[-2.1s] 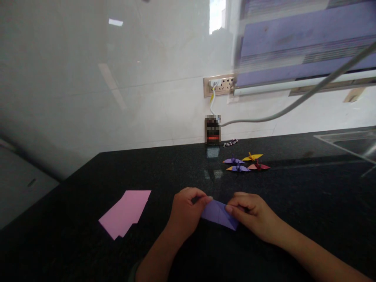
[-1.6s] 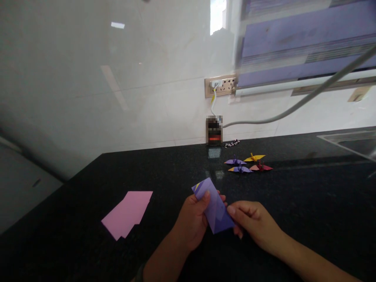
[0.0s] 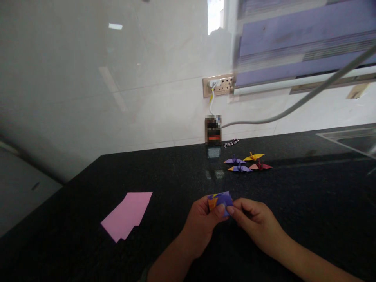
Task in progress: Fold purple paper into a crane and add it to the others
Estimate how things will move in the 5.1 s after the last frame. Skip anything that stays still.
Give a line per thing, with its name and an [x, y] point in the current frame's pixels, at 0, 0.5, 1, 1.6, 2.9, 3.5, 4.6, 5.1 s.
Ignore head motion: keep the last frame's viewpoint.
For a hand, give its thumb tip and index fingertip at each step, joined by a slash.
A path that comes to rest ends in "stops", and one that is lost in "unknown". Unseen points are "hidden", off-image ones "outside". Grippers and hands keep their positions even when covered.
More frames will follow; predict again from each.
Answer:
purple origami paper: [220, 204] [220, 202] [220, 213] [218, 216] stops
left hand: [225, 207]/[228, 203] [220, 200]/[227, 199] [216, 208]/[215, 196] [225, 227]/[220, 202] unknown
right hand: [229, 209]/[233, 222] [231, 208]/[232, 212] [238, 220]/[235, 228] [236, 218]/[222, 218] [247, 234]/[223, 233] [244, 237]/[223, 239] [230, 224]/[218, 215] [229, 224]/[217, 215]

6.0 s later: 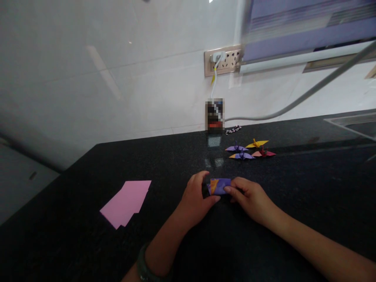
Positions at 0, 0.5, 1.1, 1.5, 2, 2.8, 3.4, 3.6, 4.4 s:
purple origami paper: [219, 186] [217, 189] [223, 195] [224, 196] [226, 199] [227, 200] stops
left hand: [218, 198]/[210, 176] [214, 182]/[218, 180] [220, 186]/[225, 186] [227, 194]/[225, 190] [227, 194]/[224, 192] [227, 194]/[226, 195] [226, 193]/[227, 195] [226, 193]/[226, 198] [219, 195]/[221, 199]
right hand: [228, 188]/[232, 198] [231, 204]/[228, 205] [229, 195]/[238, 205] [230, 195]/[235, 201] [230, 194]/[230, 198] [232, 191]/[233, 201] [231, 191]/[233, 201] [231, 193]/[234, 202] [239, 192]/[238, 201]

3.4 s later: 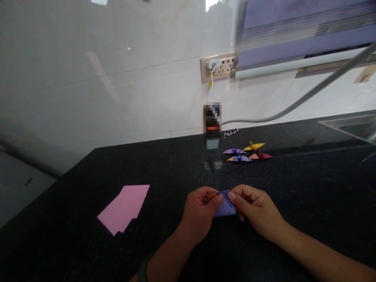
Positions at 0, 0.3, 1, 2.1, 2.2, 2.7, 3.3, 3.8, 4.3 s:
purple origami paper: [224, 204] [224, 205] [222, 206] [225, 206] [227, 209] [224, 207] [224, 211] [225, 208] [225, 206]
left hand: [224, 196]/[224, 199] [223, 196]/[224, 202] [217, 199]/[219, 203] [220, 200]/[222, 206] [222, 201]/[224, 208] [219, 199]/[222, 205] [222, 204]/[226, 202] [222, 200]/[227, 203] [221, 200]/[226, 203]
right hand: [229, 194]/[231, 204] [228, 196]/[231, 206] [236, 195]/[235, 204] [229, 197]/[226, 198] [229, 197]/[227, 204] [229, 196]/[228, 205] [233, 206]/[230, 210] [230, 201]/[229, 207] [231, 201]/[231, 207]

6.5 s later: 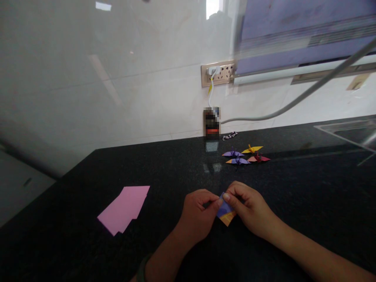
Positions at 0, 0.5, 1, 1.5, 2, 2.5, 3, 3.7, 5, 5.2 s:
purple origami paper: [226, 210] [221, 204] [218, 198] [227, 206] [237, 197] [228, 208] [218, 196] [214, 189] [225, 214] [222, 212]
left hand: [221, 200]/[224, 208] [216, 195]/[219, 202] [212, 192]/[215, 197] [219, 198]/[222, 205] [219, 197]/[220, 206] [222, 201]/[225, 207] [212, 192]/[215, 195] [208, 187]/[210, 190] [218, 204]/[224, 198] [217, 201]/[222, 198]
right hand: [225, 195]/[230, 206] [227, 195]/[226, 203] [229, 194]/[228, 201] [232, 188]/[231, 192] [236, 183]/[238, 193] [229, 192]/[227, 201] [230, 191]/[231, 199] [223, 200]/[225, 204] [225, 197]/[230, 211] [228, 194]/[227, 207]

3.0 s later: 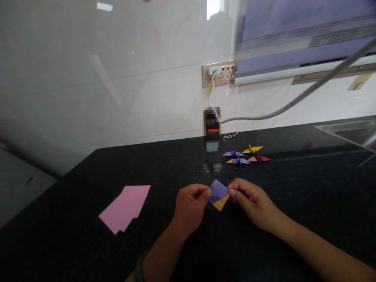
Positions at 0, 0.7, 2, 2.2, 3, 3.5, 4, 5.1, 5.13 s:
purple origami paper: [219, 195] [215, 188] [225, 213] [222, 211] [221, 203] [219, 204] [219, 204] [219, 208] [219, 208]
left hand: [212, 191]/[215, 194] [208, 186]/[210, 189] [219, 203]/[224, 197] [217, 200]/[222, 197] [216, 197]/[220, 194] [215, 196]/[218, 194] [215, 196]/[219, 196] [216, 193]/[218, 203] [217, 194]/[219, 202]
right hand: [231, 190]/[231, 198] [223, 199]/[225, 203] [225, 196]/[230, 210] [228, 193]/[227, 206] [229, 190]/[226, 193] [229, 192]/[228, 192] [228, 196]/[227, 189] stops

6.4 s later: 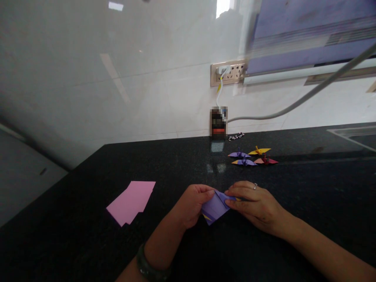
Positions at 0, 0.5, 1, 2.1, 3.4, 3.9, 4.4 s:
right hand: [237, 207]/[224, 204] [235, 209]/[224, 206] [228, 198]/[227, 206] [229, 200]/[235, 212] stops

